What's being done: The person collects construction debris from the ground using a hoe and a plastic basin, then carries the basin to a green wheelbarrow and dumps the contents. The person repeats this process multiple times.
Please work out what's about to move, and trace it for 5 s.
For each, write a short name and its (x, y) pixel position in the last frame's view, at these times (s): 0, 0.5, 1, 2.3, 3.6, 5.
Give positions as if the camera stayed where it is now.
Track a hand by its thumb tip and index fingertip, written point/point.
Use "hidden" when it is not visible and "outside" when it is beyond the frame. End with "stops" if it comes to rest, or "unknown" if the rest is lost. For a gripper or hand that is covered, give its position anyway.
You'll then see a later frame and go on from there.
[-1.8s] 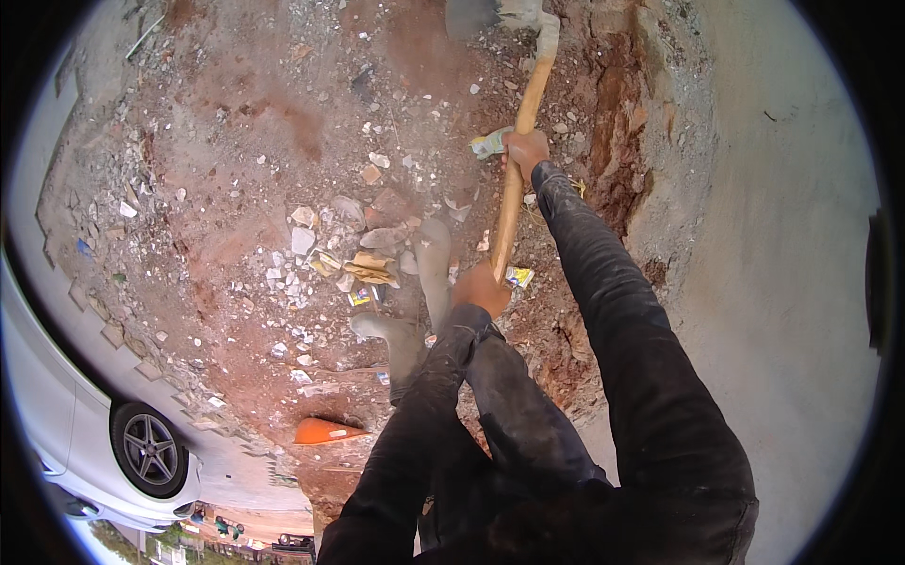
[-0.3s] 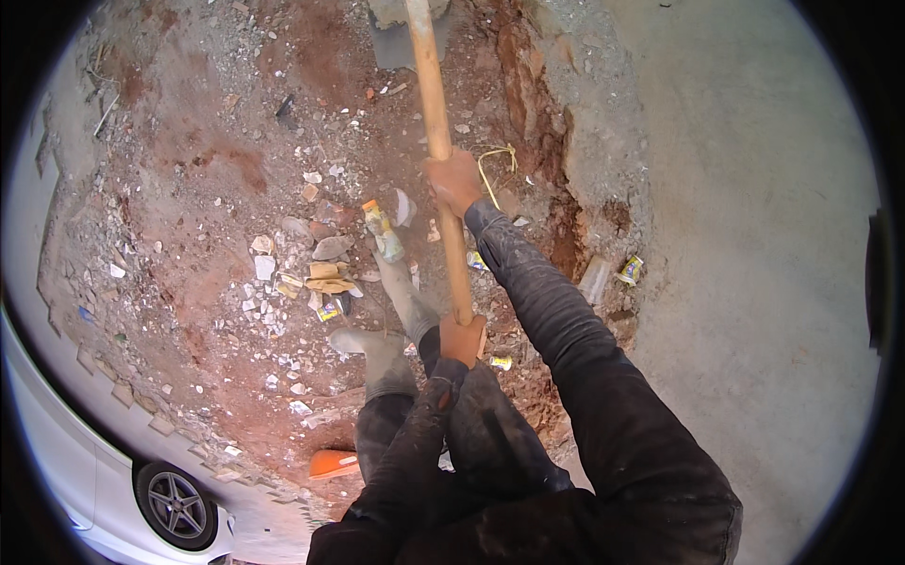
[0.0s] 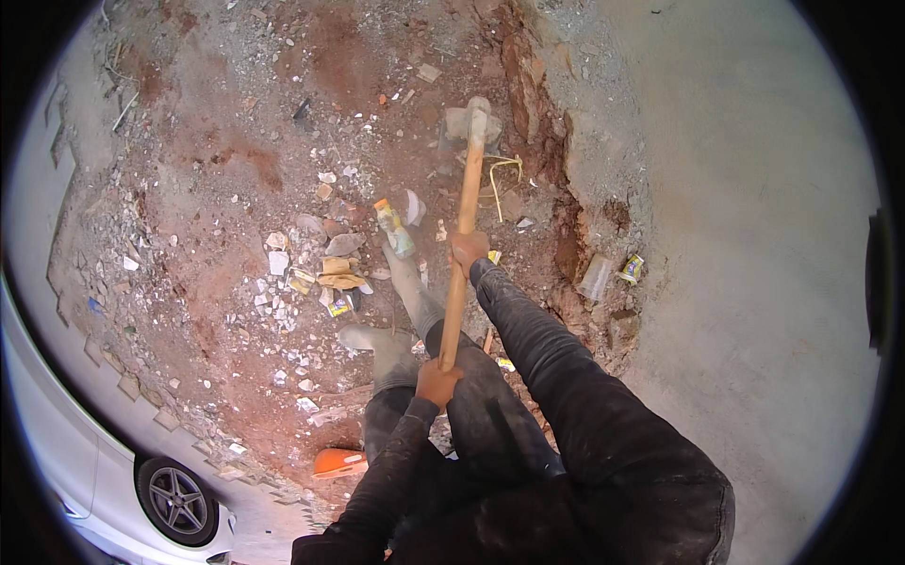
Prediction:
hoe with wooden handle: (468, 205) (427, 149) (379, 264) (513, 284) (261, 444) (335, 445)
orange plastic basin: (339, 463) (339, 463) (339, 463) (339, 463) (339, 463) (274, 456)
left hand: (461, 371)/(454, 371) (391, 304)/(380, 298) (380, 442)/(370, 441) (375, 494)/(376, 486) (353, 521)/(355, 518) (275, 496)/(275, 495)
right hand: (450, 237)/(453, 248) (403, 169)/(405, 174) (354, 330)/(360, 331) (465, 278)/(471, 280) (278, 453)/(278, 447) (362, 473)/(364, 460)

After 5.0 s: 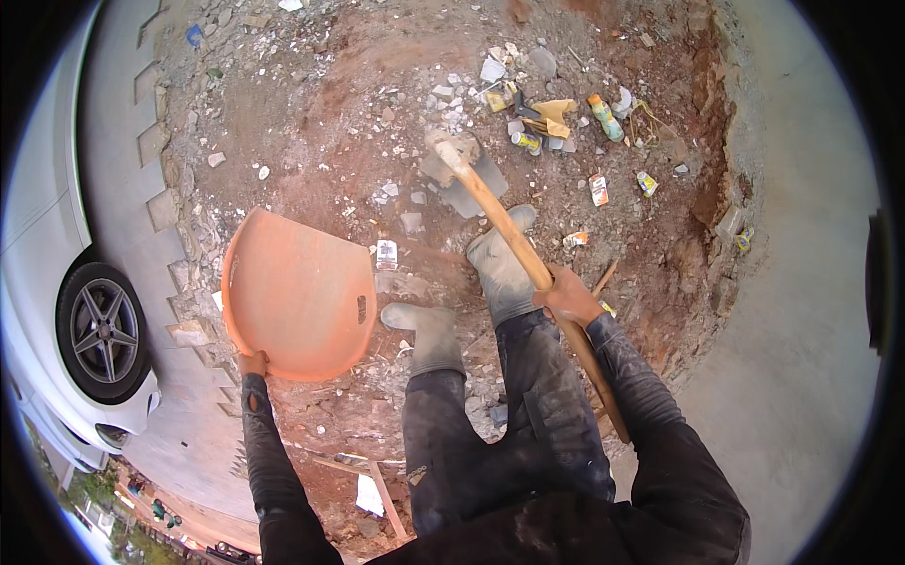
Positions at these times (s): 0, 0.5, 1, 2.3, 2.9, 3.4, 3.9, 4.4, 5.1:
hoe with wooden handle: (515, 240) (672, 269) (729, 189) (601, 133) (614, 77) (543, 165) (674, 180) (620, 163) (665, 135)
orange plastic basin: (300, 297) (436, 161) (482, 141) stops
left hand: (265, 353)/(262, 355) (361, 164)/(358, 165) (638, 213)/(612, 218) (402, 190)/(402, 168) (530, 164)/(518, 154) (315, 289)/(304, 263) (581, 147)/(584, 143) (487, 157)/(487, 144) (546, 162)/(543, 151)
right hand: (536, 298)/(539, 285) (659, 342)/(657, 333) (685, 235)/(678, 229) (535, 130)/(540, 140) (571, 103)/(580, 114) (476, 167)/(482, 177) (644, 195)/(640, 195) (560, 168)/(555, 172) (628, 145)/(627, 152)

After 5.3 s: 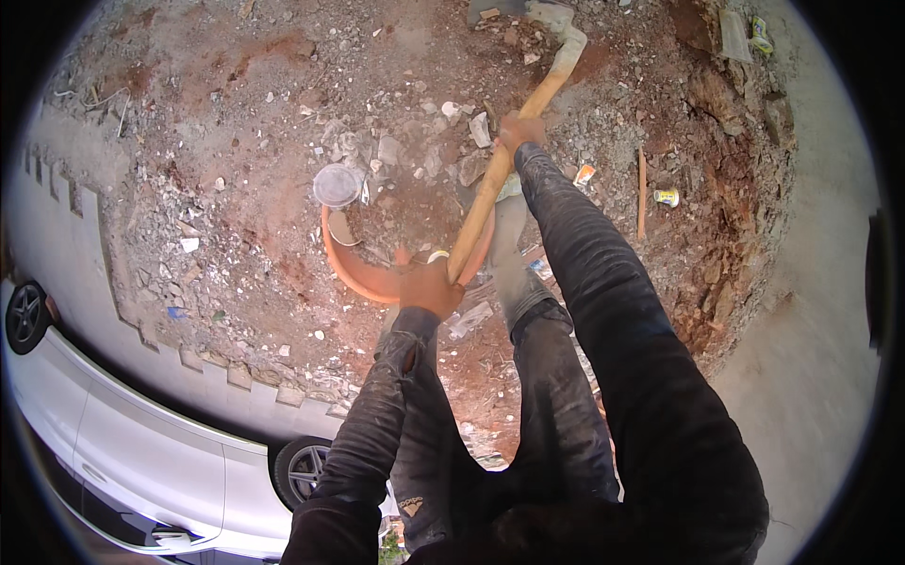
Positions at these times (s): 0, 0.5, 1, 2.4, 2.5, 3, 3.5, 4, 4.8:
hoe with wooden handle: (526, 116) (452, 324) (632, 252) (467, 348) (506, 344) (663, 237) (676, 244) stops
flat wooden stick: (642, 194) (642, 194) (642, 194) (642, 194) (642, 194) (642, 194) (492, 239) (422, 223) (419, 239)
left hand: (458, 284)/(446, 271) (369, 505)/(358, 504) (532, 262)/(532, 256) (346, 494)/(335, 493) (382, 489)/(367, 484) (417, 452)/(389, 436) (385, 430)/(339, 419) (386, 432)/(345, 421) (315, 194)/(323, 194)
right hand: (502, 122)/(507, 128) (399, 357)/(406, 358) (626, 231)/(622, 233) (407, 368)/(425, 364) (448, 342)/(461, 340) (648, 232)/(636, 223) (494, 245)/(498, 232) (420, 213)/(429, 210) (500, 193)/(489, 193)

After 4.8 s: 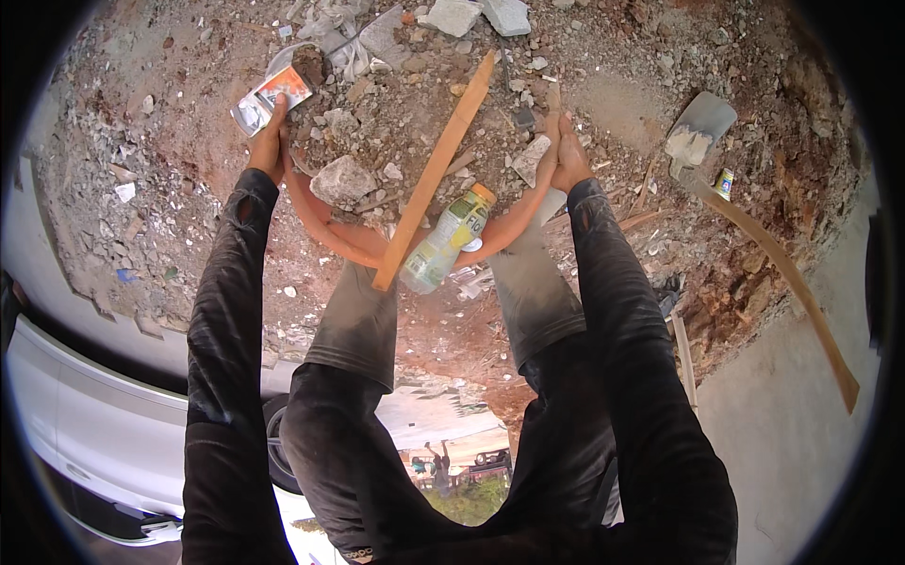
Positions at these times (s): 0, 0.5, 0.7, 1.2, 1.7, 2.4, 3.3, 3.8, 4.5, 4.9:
orange plastic basin: (417, 158) (422, 180) (411, 248) hidden outside outside (506, 524) (485, 514) (447, 502) (449, 501)
flat wooden stick: (436, 169) (444, 271) outside hidden outside outside (506, 559) (484, 542) (446, 523) (448, 519)
left hand: (276, 98)/(292, 100) (302, 143)/(300, 150) (268, 222)/(280, 212) outside outside (468, 563)/(467, 550) (529, 509)/(530, 499) (501, 503)/(502, 495) (459, 493)/(459, 488) (460, 494)/(460, 490)
right hand: (564, 119)/(542, 116) (559, 125)/(530, 141) (601, 139)/(559, 174) unknown

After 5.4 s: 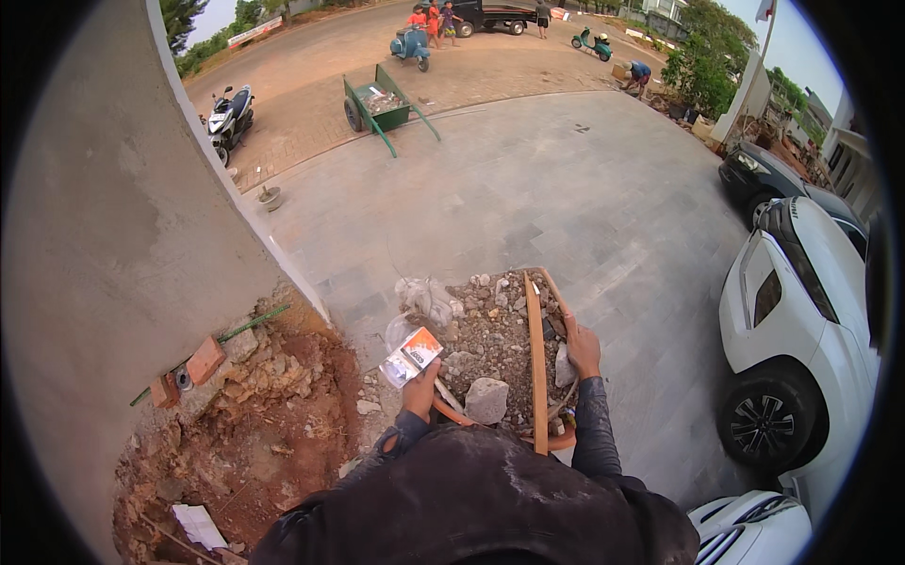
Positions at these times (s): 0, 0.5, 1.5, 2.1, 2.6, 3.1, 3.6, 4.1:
orange plastic basin: (495, 353) (478, 217) (452, 115) (427, 95) (410, 82) (404, 79) (397, 81) (398, 86)
flat wooden stick: (537, 363) (511, 216) (468, 112) (438, 94) (421, 79) (412, 76) (401, 78) hidden
left hand: (437, 363)/(431, 357) (441, 217)/(437, 223) (430, 117)/(429, 124) (408, 98)/(407, 102) (396, 83)/(395, 88) (391, 81)/(389, 85) (383, 87)/(384, 91) (381, 102)/(385, 100)
right hand: (566, 318)/(568, 335) (526, 187)/(531, 207) (474, 100)/(480, 111) (446, 83)/(450, 92) (426, 71)/(430, 78) (416, 69)/(420, 75) (404, 70)/(407, 73) (398, 76)/(400, 76)

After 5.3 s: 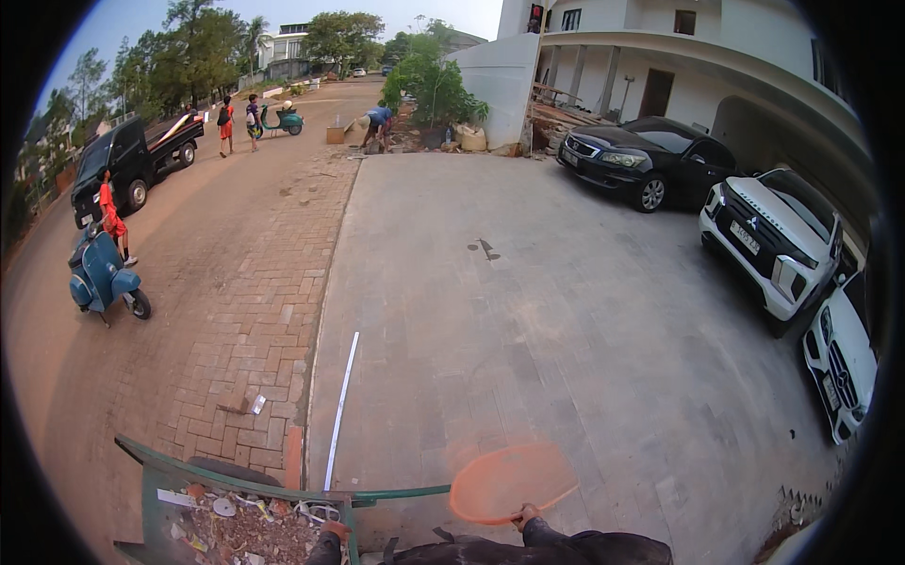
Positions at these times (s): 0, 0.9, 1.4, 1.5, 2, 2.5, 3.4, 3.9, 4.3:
orange plastic basin: (512, 483) (520, 517) (546, 545) (547, 561) outside outside (662, 545) (709, 522) (751, 509)
left hand: (349, 535)/(347, 531) (403, 487)/(394, 493) (414, 476)/(405, 482) (419, 471)/(409, 476) (491, 485)/(480, 477) (592, 479)/(573, 477) (678, 451)/(671, 454) (729, 453)/(721, 445) (748, 429)/(743, 431)
right hand: (522, 503)/(515, 505) (555, 486)/(550, 488) (568, 500)/(565, 506) (569, 513)/(566, 519) outside outside (663, 546)/(654, 554) (713, 527)/(705, 539) (756, 511)/(750, 520)

